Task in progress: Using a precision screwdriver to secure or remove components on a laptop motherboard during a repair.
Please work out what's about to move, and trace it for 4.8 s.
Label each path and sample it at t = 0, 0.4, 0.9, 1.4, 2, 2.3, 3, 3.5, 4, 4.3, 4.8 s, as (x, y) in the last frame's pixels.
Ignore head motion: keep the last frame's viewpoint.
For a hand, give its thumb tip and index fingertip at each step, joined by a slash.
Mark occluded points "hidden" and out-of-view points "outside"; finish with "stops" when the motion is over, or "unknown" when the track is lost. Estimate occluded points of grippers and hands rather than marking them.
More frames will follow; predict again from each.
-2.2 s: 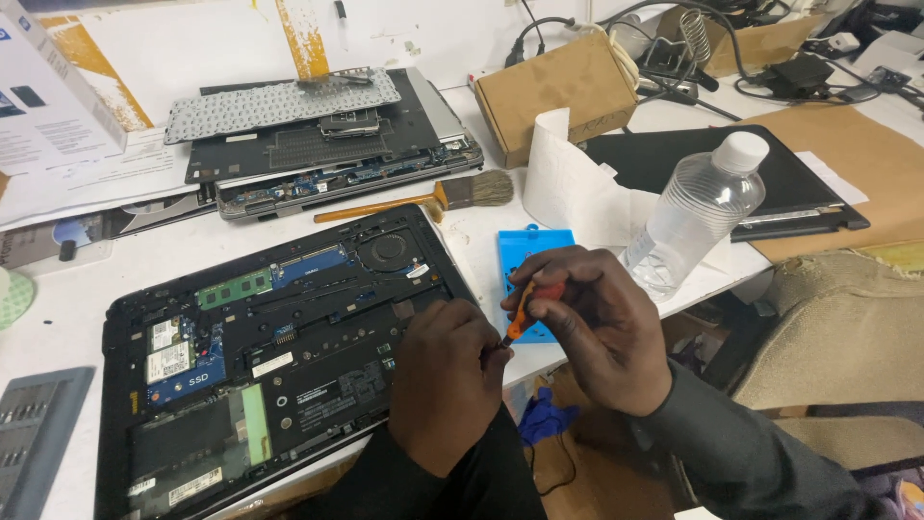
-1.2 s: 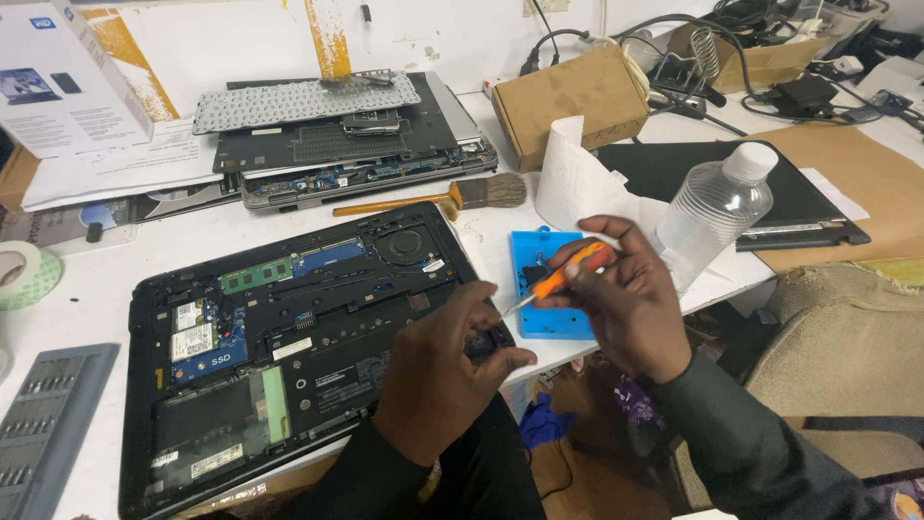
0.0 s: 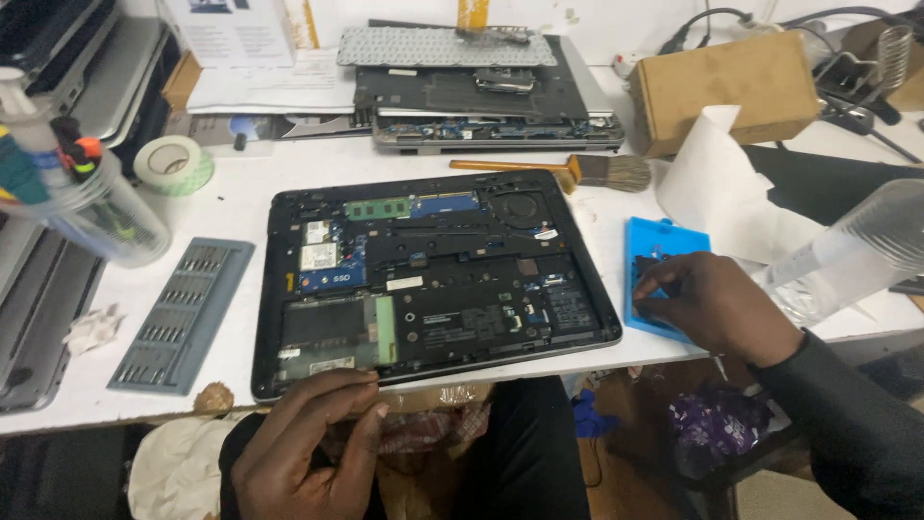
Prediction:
orange and red precision screwdriver: hidden hidden (483, 464) (481, 447) (452, 387) (455, 390) (475, 328) (445, 299) (398, 324) (380, 321) (373, 310)
left hand: (377, 401)/(379, 392) (315, 414)/(320, 404) (410, 495)/(423, 467) (391, 474)/(386, 470) (404, 461)/(382, 461) (404, 460)/(385, 462) (417, 380)/(398, 380) (361, 374)/(354, 345) (375, 372)/(376, 317) (388, 352)/(389, 303) (395, 340)/(387, 291)
right hand: (639, 308)/(637, 307) (655, 291)/(654, 298) (439, 484)/(438, 487) (466, 420)/(444, 384) (453, 401)/(474, 321) (453, 404)/(477, 332) (465, 341)/(500, 256) (432, 317)/(440, 239) (397, 354)/(395, 298) (385, 341)/(394, 299) (383, 322)/(395, 305)

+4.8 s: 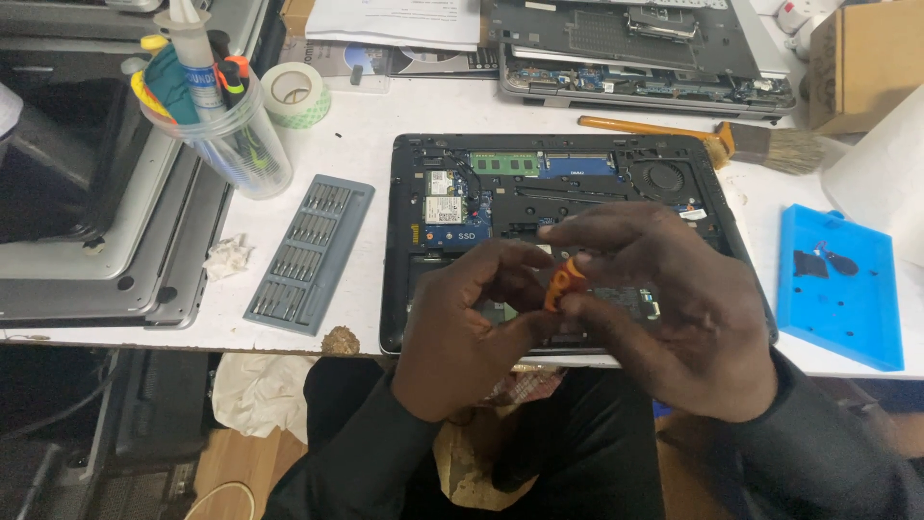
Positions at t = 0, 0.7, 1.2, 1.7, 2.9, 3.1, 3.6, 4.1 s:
orange and red precision screwdriver: (562, 286) (559, 287) (578, 299) (562, 306) (587, 301) (575, 308) (590, 301) (573, 313)
left hand: (566, 319)/(554, 263) (555, 323)/(561, 245) (568, 338)/(573, 247) (558, 328)/(559, 221) (581, 340)/(576, 230) (559, 333)/(571, 223) (582, 344)/(576, 229) (561, 336)/(569, 234)
right hand: (572, 301)/(592, 284) (565, 311)/(572, 288) (543, 332)/(585, 294) (568, 318)/(581, 307) (566, 327)/(619, 312) (579, 326)/(613, 319) (556, 333)/(613, 308) (572, 339)/(594, 326)

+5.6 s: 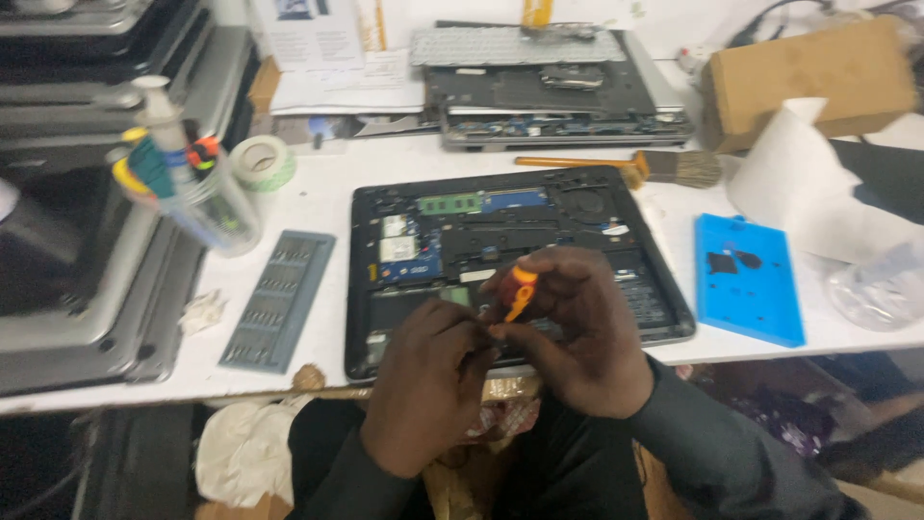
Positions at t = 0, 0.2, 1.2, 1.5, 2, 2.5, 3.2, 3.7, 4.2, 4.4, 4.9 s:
orange and red precision screwdriver: (515, 298) (546, 309) (885, 282) (879, 279) (865, 277) (885, 234) (747, 265) (740, 272) (822, 263) (826, 268) (818, 282)
left hand: (488, 351)/(486, 355) (506, 354)/(504, 356) (712, 272)/(715, 265) (715, 271)/(707, 273) (729, 260)/(717, 262) (722, 262)/(710, 266) (707, 252)/(705, 256) (722, 261)/(720, 271) (724, 269)/(712, 277) (740, 248)/(729, 257) (517, 282)/(526, 291)
right hand: (500, 337)/(529, 275) (530, 343)/(562, 288) (865, 286)/outside (856, 285)/outside (844, 283)/outside (866, 248)/(923, 189) (757, 275)/(743, 258) (748, 283)/(737, 262) (801, 279)/(793, 267) (792, 284)/(788, 278) (770, 292)/(762, 278)

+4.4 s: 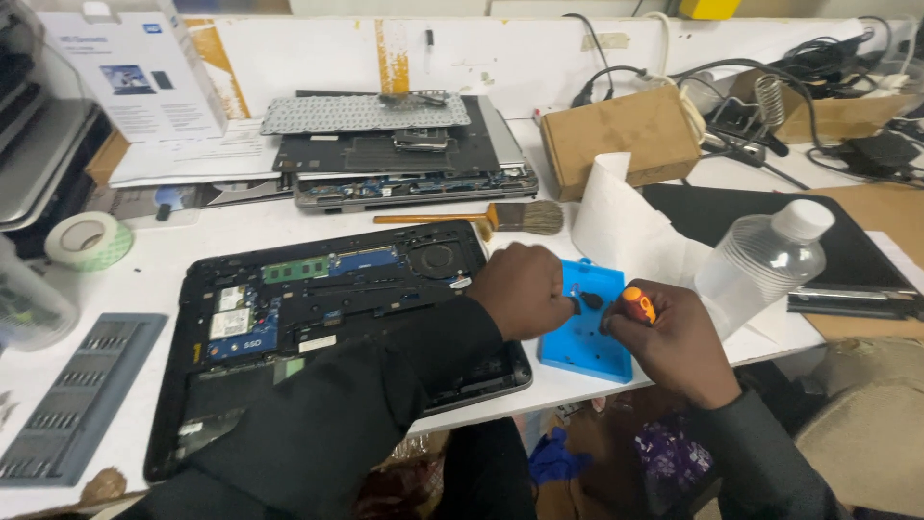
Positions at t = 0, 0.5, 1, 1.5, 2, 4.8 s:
orange and red precision screwdriver: (635, 306) (617, 322) (448, 400) (428, 386) (455, 389) (231, 406)
left hand: (557, 294)/(545, 304) (315, 354)/(331, 362) (132, 482)/(150, 460) (100, 494)/(117, 485) (95, 481)/(112, 471) (194, 519)/(226, 517)
right hand: (611, 323)/(609, 318) (583, 335)/(576, 322) (413, 408)/(403, 396) (391, 399)/(390, 394) (417, 404)/(414, 391) (202, 420)/(218, 444)

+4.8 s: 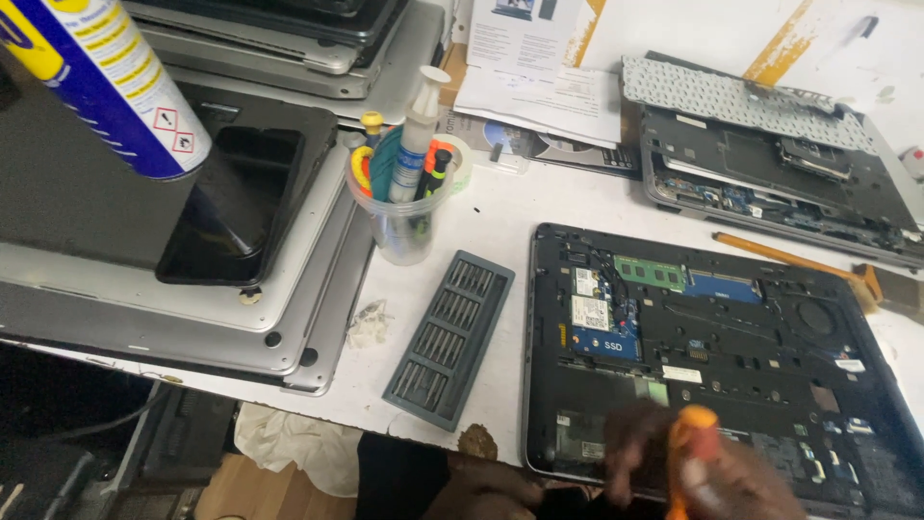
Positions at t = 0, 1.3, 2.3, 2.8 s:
orange and red precision screwdriver: (689, 455) (592, 428) (600, 505) (603, 488)
left hand: (515, 502)/(534, 508) (523, 514)/(531, 510) (487, 459)/(503, 438) (536, 464)/(531, 471)
right hand: (673, 465)/(634, 475) (564, 460)/(600, 389) outside/(623, 505) (601, 507)/(620, 483)

